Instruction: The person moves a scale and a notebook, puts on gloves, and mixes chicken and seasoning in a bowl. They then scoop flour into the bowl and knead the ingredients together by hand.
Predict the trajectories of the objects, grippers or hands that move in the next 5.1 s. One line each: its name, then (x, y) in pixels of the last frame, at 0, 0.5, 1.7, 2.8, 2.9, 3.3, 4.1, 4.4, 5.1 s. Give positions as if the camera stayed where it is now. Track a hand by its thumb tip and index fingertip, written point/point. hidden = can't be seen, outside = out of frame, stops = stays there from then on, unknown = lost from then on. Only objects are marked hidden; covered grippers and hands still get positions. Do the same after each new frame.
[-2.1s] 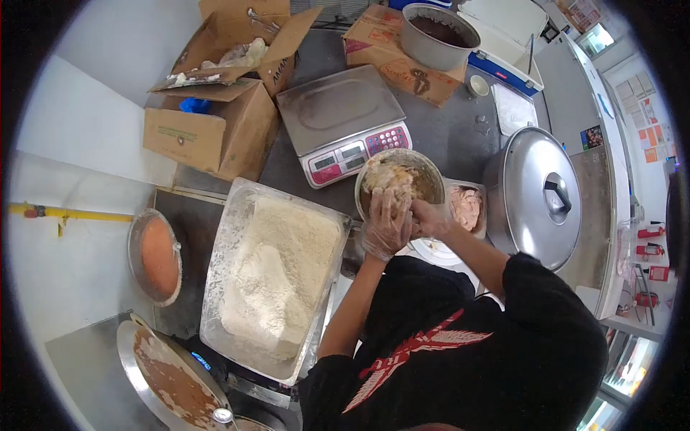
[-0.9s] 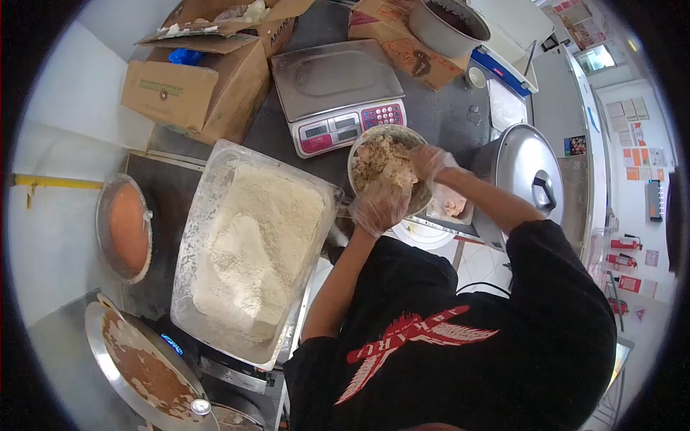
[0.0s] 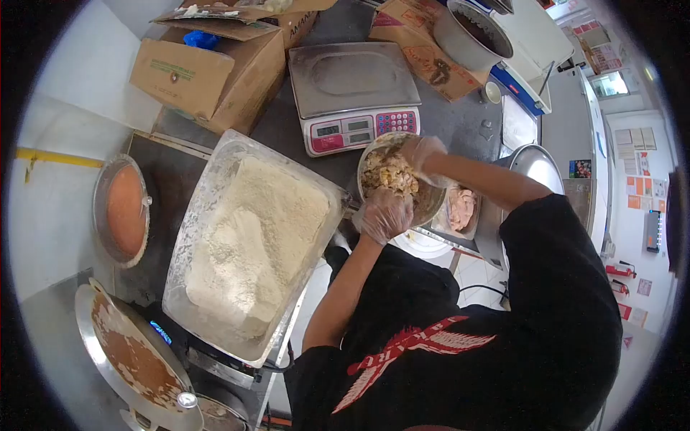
red mixing spatula: hidden hidden (422, 180) hidden hidden hidden (433, 193) (433, 183) (431, 171)
left hand: (409, 206)/(400, 199) (412, 203)/(405, 197) (412, 204)/(404, 196) (414, 204)/(404, 205) (410, 203)/(401, 206) (415, 202)/(412, 188) (436, 221)/(443, 202) (432, 206)/(424, 197) (415, 205)/(405, 205)
right hand: (414, 163)/(410, 157) (408, 205)/(406, 201) (434, 183)/(434, 179) (420, 165)/(418, 163) (431, 171)/(430, 170) (413, 196)/(412, 199) (439, 203)/(438, 198) (454, 194)/(455, 193) (394, 164)/(393, 161)

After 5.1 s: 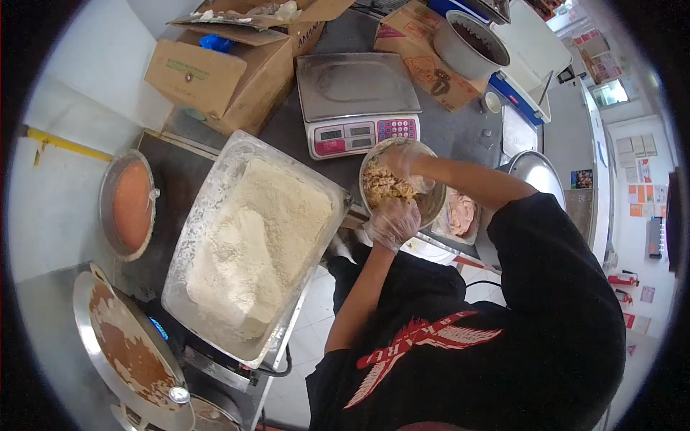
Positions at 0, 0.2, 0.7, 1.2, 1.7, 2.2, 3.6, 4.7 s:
red mixing spatula: (431, 174) (430, 171) (429, 164) (420, 193) (420, 170) hidden (420, 178) (418, 193)
left hand: (415, 208)/(405, 208) (414, 209)/(406, 210) (417, 208)/(414, 192) (412, 207)/(406, 198) (418, 213)/(414, 213) (437, 221)/(429, 210) (415, 216)/(417, 194) (412, 208)/(405, 188)
right hand: (396, 169)/(394, 166) (407, 170)/(401, 168) (437, 172)/(430, 168) (428, 196)/(430, 193) (430, 184)/(430, 177) (384, 181)/(385, 177) (421, 190)/(422, 180) (434, 197)/(434, 194)

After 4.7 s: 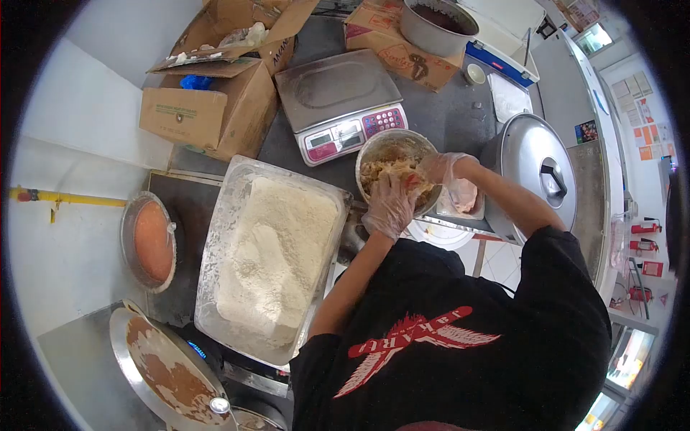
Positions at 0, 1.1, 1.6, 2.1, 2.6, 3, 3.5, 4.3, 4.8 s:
red mixing spatula: (415, 179) (420, 142) (388, 159) (392, 150) (407, 164) (418, 176) (433, 192) hidden hidden
floured chicken mixture: (389, 176) (396, 176) (391, 179) (391, 176) (397, 173) (385, 170) (385, 158) (381, 166) (385, 166)
left hand: (410, 194)/(400, 177) (410, 192)/(396, 188) (413, 201)/(405, 200) (413, 200)/(405, 200) (411, 196)/(402, 196) (414, 194)/(402, 175) (417, 191)/(411, 171) (401, 187)/(394, 178) (401, 187)/(393, 178)
right hand: (431, 179)/(432, 177) (441, 151)/(437, 146) (383, 165)/(385, 164) (397, 149)/(395, 144) (436, 165)/(430, 164) (421, 202)/(418, 201) (426, 187)/(423, 190) (388, 157)/(392, 160) (416, 179)/(416, 176)

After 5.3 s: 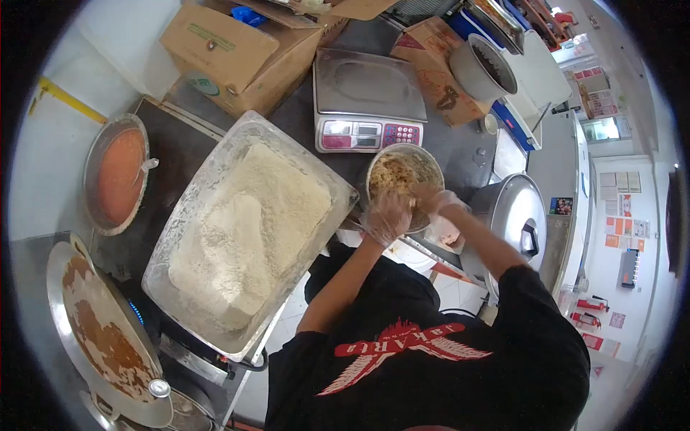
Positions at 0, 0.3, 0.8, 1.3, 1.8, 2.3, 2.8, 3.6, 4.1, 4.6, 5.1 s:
red mixing spatula: hidden hidden hidden hidden hidden hidden hidden (429, 186) (437, 172) (434, 184) (432, 196)
left hand: (406, 204)/(402, 198) (407, 206)/(401, 204) (405, 208)/(395, 211) (408, 210)/(400, 206) (407, 205)/(403, 197) (413, 206)/(399, 192) (410, 201)/(400, 185) (424, 210)/(429, 192) (418, 202)/(413, 189) (416, 195)/(412, 184) (420, 195)/(414, 176)
right hand: (418, 201)/(414, 192) (405, 186)/(397, 176) (425, 194)/(415, 189) (429, 209)/(427, 205) (411, 195)/(413, 189) (418, 175)/(421, 176) (419, 183)/(418, 188) (438, 201)/(431, 189) (450, 180)/(450, 173) (417, 204)/(419, 202) (401, 214)/(402, 212)

